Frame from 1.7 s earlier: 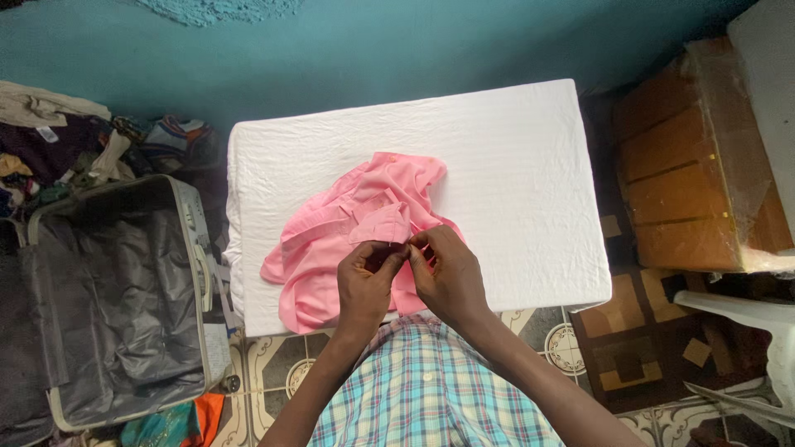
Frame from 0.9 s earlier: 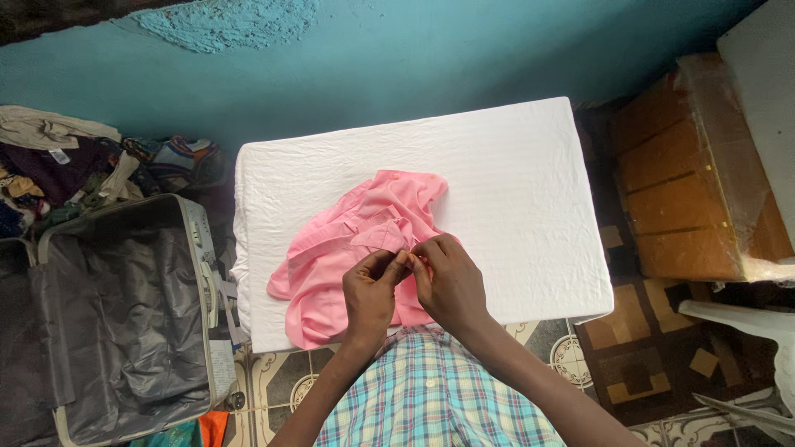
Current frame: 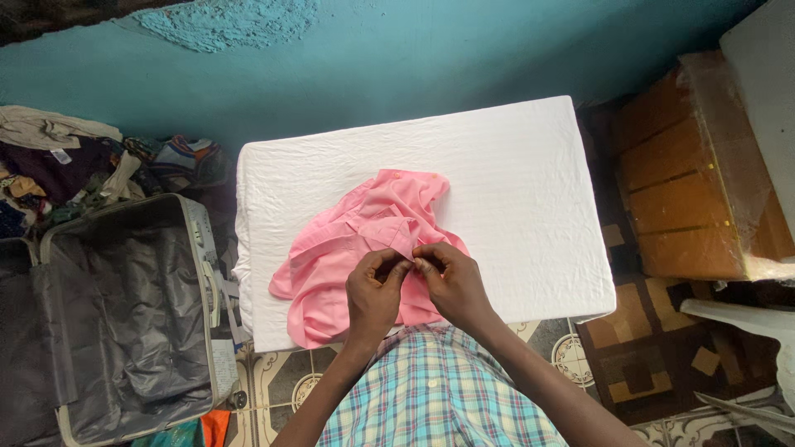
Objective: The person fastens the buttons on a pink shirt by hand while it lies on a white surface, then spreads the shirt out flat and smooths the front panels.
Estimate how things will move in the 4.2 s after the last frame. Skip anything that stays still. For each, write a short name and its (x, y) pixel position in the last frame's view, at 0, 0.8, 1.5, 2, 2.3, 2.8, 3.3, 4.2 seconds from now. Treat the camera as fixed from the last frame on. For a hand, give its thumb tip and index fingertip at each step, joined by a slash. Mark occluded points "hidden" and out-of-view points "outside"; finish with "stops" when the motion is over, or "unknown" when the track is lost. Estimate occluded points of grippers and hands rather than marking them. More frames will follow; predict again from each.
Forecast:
left hand: (406, 263)/(401, 255) (407, 263)/(404, 256) (414, 266)/(410, 252) (415, 264)/(414, 255) (399, 252)/(403, 259) (352, 243)/(366, 226) (362, 248)/(349, 243) (405, 258)/(405, 250)
right hand: (422, 261)/(417, 254) (419, 256)/(411, 258) (428, 250)/(420, 261) (427, 251)/(420, 262) (419, 263)/(414, 272) (434, 243)/(429, 243) (447, 244)/(454, 219) (424, 251)/(431, 237)

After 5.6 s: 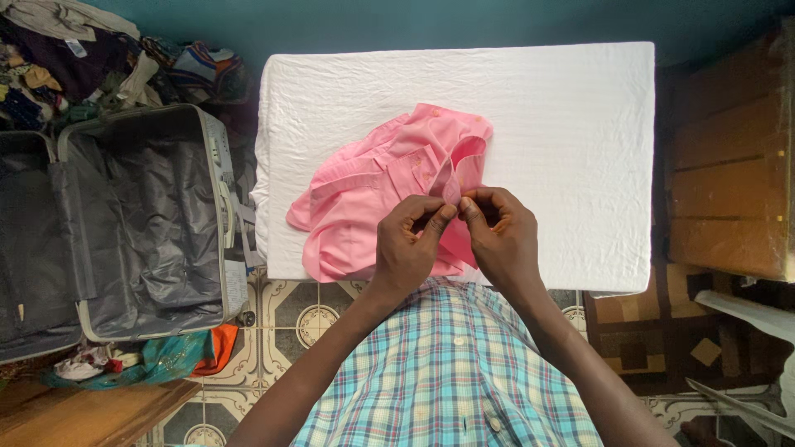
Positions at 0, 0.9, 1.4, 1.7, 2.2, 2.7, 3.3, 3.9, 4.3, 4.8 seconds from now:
left hand: (450, 212)/(449, 207) (458, 215)/(459, 199) (450, 212)/(450, 195) (448, 217)/(451, 197) (454, 216)/(449, 200) (438, 200)/(442, 199) (417, 189)/(427, 192) (431, 196)/(433, 193) (439, 200)/(434, 193) (438, 200)/(440, 196)
right hand: (464, 200)/(463, 197) (483, 204)/(461, 200) (460, 218)/(453, 203) (462, 208)/(454, 208) (466, 201)/(455, 202) (455, 206)/(452, 215) (468, 195)/(467, 191) (455, 204)/(458, 196) (458, 199)/(460, 196) (449, 203)/(453, 201)

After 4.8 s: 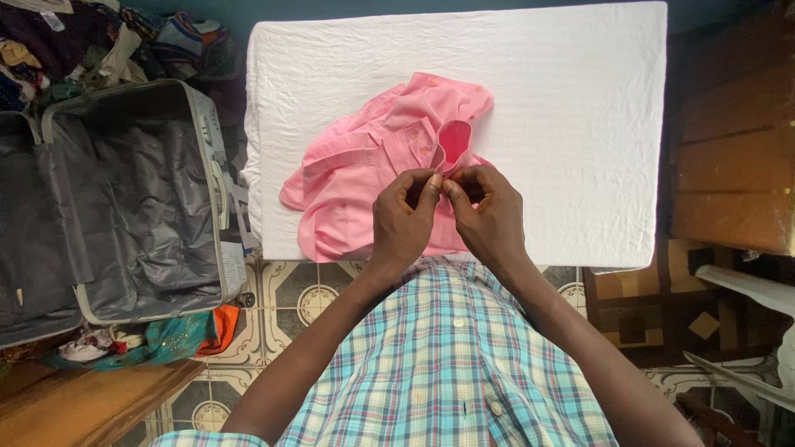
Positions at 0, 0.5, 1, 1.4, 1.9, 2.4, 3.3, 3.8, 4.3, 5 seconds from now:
left hand: (437, 180)/(439, 175) (442, 186)/(444, 177) (440, 187)/(445, 177) (448, 188)/(443, 182) (439, 192)/(443, 178) (444, 195)/(448, 178) (443, 182)/(448, 186) (424, 184)/(430, 182) (413, 176)/(413, 185) (443, 205)/(439, 187)
right hand: (448, 182)/(452, 181) (453, 180)/(453, 184) (460, 185)/(451, 189) (465, 179)/(447, 188) (460, 181)/(447, 189) (469, 181)/(452, 186) (458, 190)/(457, 191) (467, 186)/(472, 163) (464, 187)/(467, 163) (462, 189)/(466, 176)

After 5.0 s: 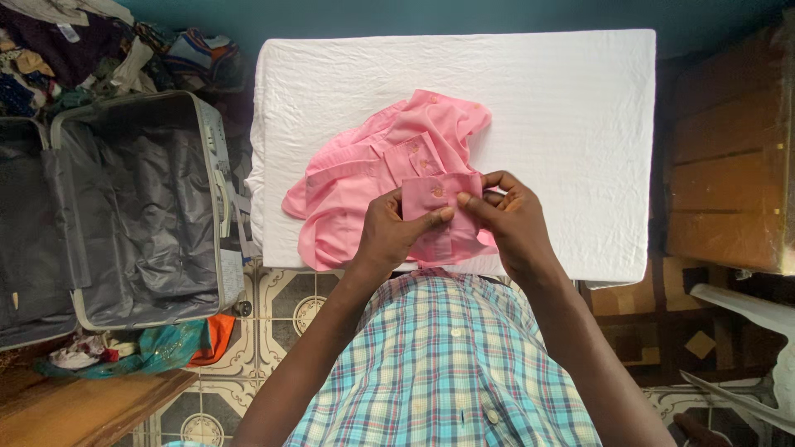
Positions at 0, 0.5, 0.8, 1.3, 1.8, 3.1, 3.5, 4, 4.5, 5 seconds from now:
pink button-up shirt: (390, 178) (391, 176) (392, 175) (400, 177) (417, 183) (392, 187) (376, 189) (399, 184) (402, 178) (440, 196)
left hand: (447, 213)/(443, 196) (457, 224)/(454, 207) (455, 232)/(455, 219) (462, 247)/(466, 220) (452, 248)/(458, 241) (397, 233)/(372, 221) (457, 238)/(456, 230) (341, 214)/(329, 210) (368, 207)/(366, 211) (356, 186)/(352, 189)
right hand: (466, 199)/(470, 187) (465, 185)/(463, 174) (480, 178)/(473, 173) (492, 184)/(495, 156) (653, 102)/(666, 95) (580, 196)/(602, 184) (480, 231)/(464, 211) (602, 188)/(615, 175) (398, 183)/(386, 142) (509, 258)/(497, 239)

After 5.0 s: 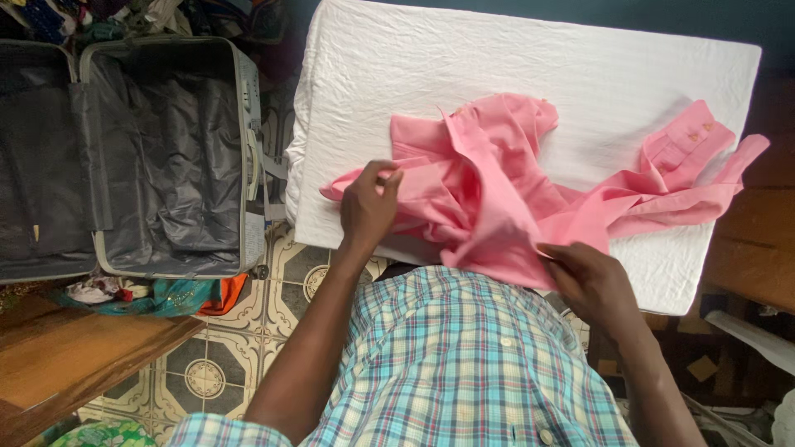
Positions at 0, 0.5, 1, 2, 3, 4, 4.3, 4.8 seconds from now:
pink button-up shirt: (487, 192) (512, 205) (511, 219) (492, 211) (579, 223) (592, 233) (582, 363) (499, 150)
left hand: (398, 171)/(391, 173) (467, 155)/(479, 144) (473, 242)/(479, 236) (374, 233)/(357, 222) (519, 195)/(501, 195) (342, 211)/(341, 201) (338, 290)/(355, 280) (404, 168)/(394, 160)
right hand: (552, 268)/(542, 246) (606, 291)/(607, 277) (659, 280)/(657, 267) (611, 276)/(608, 260) outside/(784, 240) outside outside (551, 197)/(571, 185)

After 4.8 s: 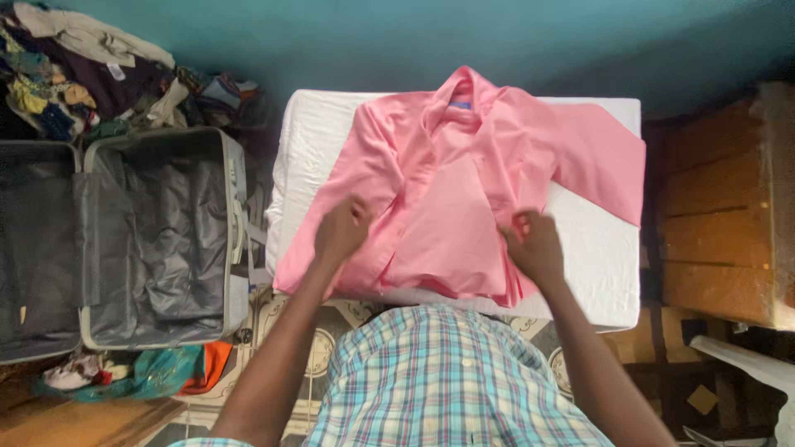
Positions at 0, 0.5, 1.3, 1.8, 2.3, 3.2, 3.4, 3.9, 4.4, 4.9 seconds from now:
left hand: (372, 212)/(364, 207) (373, 267)/(368, 264) (450, 227)/(441, 202) (419, 263)/(416, 261) (403, 241)/(392, 237) (394, 249)/(389, 238) (370, 238)/(366, 230) (333, 279)/(333, 261) (464, 267)/(460, 279) (463, 198)/(465, 205)
right hand: (501, 228)/(517, 217) (525, 265)/(532, 272) (460, 249)/(474, 207) (466, 260)/(483, 237) (446, 263)/(478, 256) (522, 207)/(515, 206) (495, 253)/(503, 247) (499, 264)/(512, 262) (490, 250)/(491, 260) (499, 257)/(503, 253)

